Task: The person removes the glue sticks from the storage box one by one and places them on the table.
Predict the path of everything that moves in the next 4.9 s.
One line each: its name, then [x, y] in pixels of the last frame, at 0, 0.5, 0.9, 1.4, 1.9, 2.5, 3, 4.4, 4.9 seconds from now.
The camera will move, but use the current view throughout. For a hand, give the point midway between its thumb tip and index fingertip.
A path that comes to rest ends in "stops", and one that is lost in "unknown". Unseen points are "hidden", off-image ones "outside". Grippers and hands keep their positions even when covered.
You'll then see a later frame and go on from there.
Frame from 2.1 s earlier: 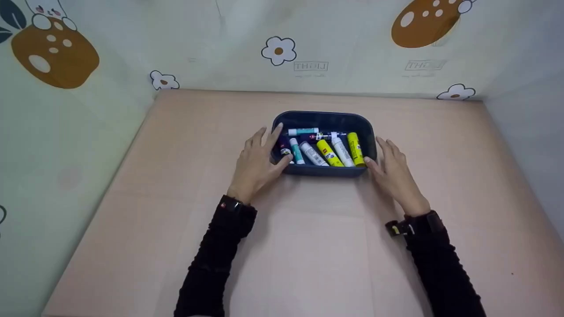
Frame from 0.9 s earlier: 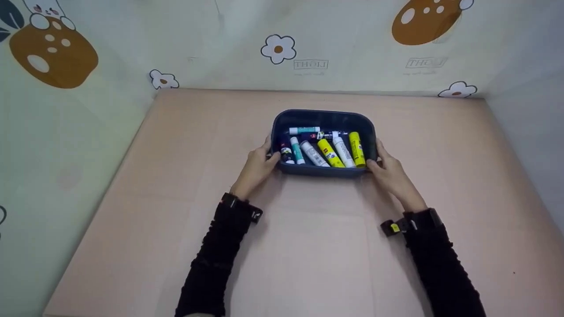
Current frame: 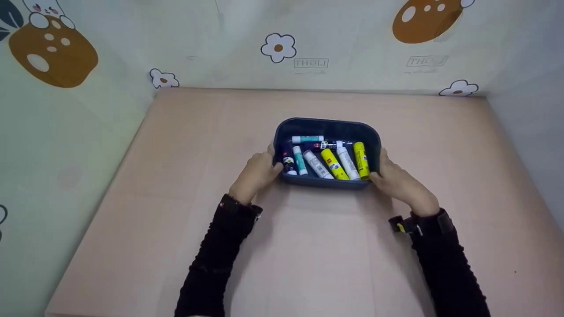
dark blue storage box: [327, 153] [327, 163] [328, 169] stops
yellow glue stick: [361, 160] [361, 160] [361, 160] [361, 160] [361, 160] [363, 162] [362, 159] [405, 172] [405, 177]
left hand: [273, 156] [271, 168] [271, 176] [273, 175] [274, 161] stops
right hand: [374, 162] [376, 174] [378, 181] [376, 173] [354, 171] [348, 178] [346, 174] [391, 178] [390, 178]

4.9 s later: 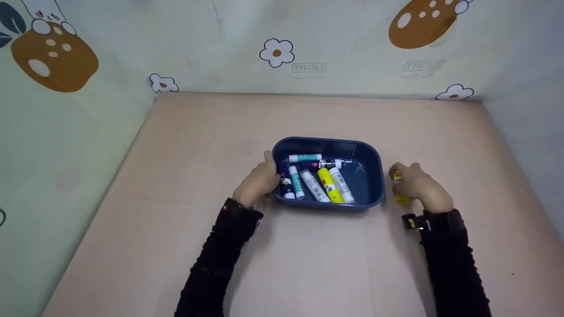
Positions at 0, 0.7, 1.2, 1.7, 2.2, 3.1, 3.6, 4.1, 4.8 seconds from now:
white glue stick: [342, 185] [342, 185] [342, 185] [340, 184] [343, 180] [373, 158] [400, 156] [422, 176] [414, 183]
right hand: [388, 183] [379, 161] [343, 178] [336, 186] [341, 181] [378, 151] [401, 144] [414, 161] [406, 170]

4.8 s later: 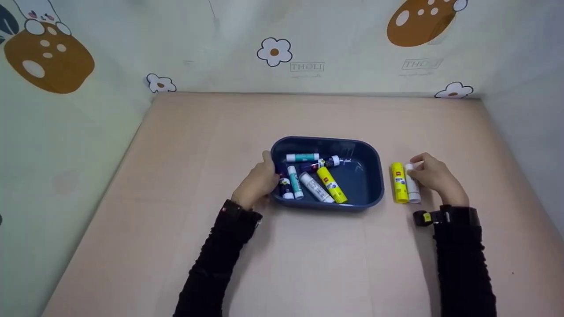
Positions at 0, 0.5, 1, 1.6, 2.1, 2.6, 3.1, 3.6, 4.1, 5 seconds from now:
yellow glue stick: [330, 185] [330, 185] [330, 185] [330, 185] [330, 185] [330, 184] [330, 185] [332, 181] [349, 169] [379, 172]
right hand: [405, 169] [407, 168] [407, 160] [378, 160] [332, 182] [322, 185] [326, 188] [329, 184] [347, 170] [389, 156]

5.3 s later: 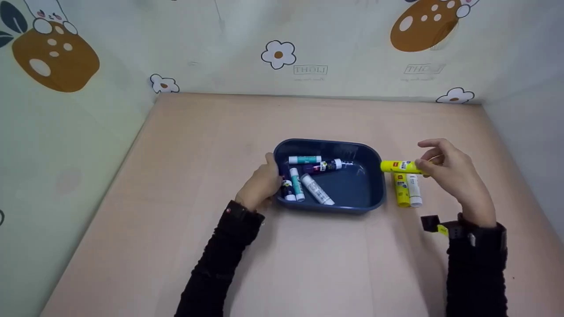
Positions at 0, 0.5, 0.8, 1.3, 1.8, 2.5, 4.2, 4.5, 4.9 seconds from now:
yellow glue stick: [403, 166] [437, 174] [436, 182] [426, 189] stops
teal and white glue stick: [297, 184] [297, 184] [297, 184] [297, 184] [297, 184] [297, 184] [304, 174] [320, 163] [372, 162]
right hand: [415, 155] [444, 165] [436, 179] [422, 184] [408, 161] [312, 188] [299, 173] [315, 165] [368, 159]

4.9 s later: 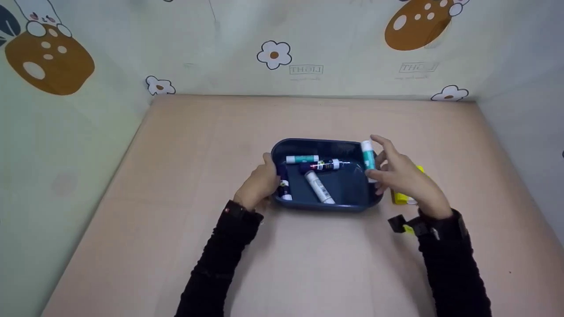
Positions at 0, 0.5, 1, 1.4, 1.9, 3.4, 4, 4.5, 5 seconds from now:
teal and white glue stick: [369, 160] [440, 167] [438, 180] [430, 183] stops
white glue stick: [319, 188] [319, 188] [319, 188] [319, 188] [319, 188] [319, 188] [321, 187] [328, 183] [340, 190]
right hand: [365, 157] [432, 165] [431, 179] [425, 181] [424, 164] [371, 166] stops

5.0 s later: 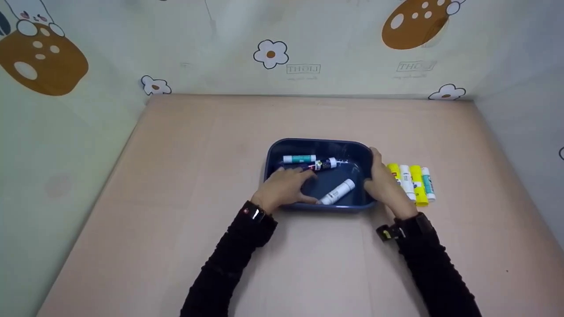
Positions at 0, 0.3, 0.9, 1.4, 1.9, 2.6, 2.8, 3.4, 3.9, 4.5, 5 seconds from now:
white glue stick: [337, 192] [340, 194] [341, 198] [336, 184] [300, 160] [226, 167] [218, 175] stops
left hand: [315, 194] [314, 200] [318, 198] [318, 183] [290, 148] [227, 154] [219, 163] [219, 167] [231, 145] [289, 170] [286, 176]

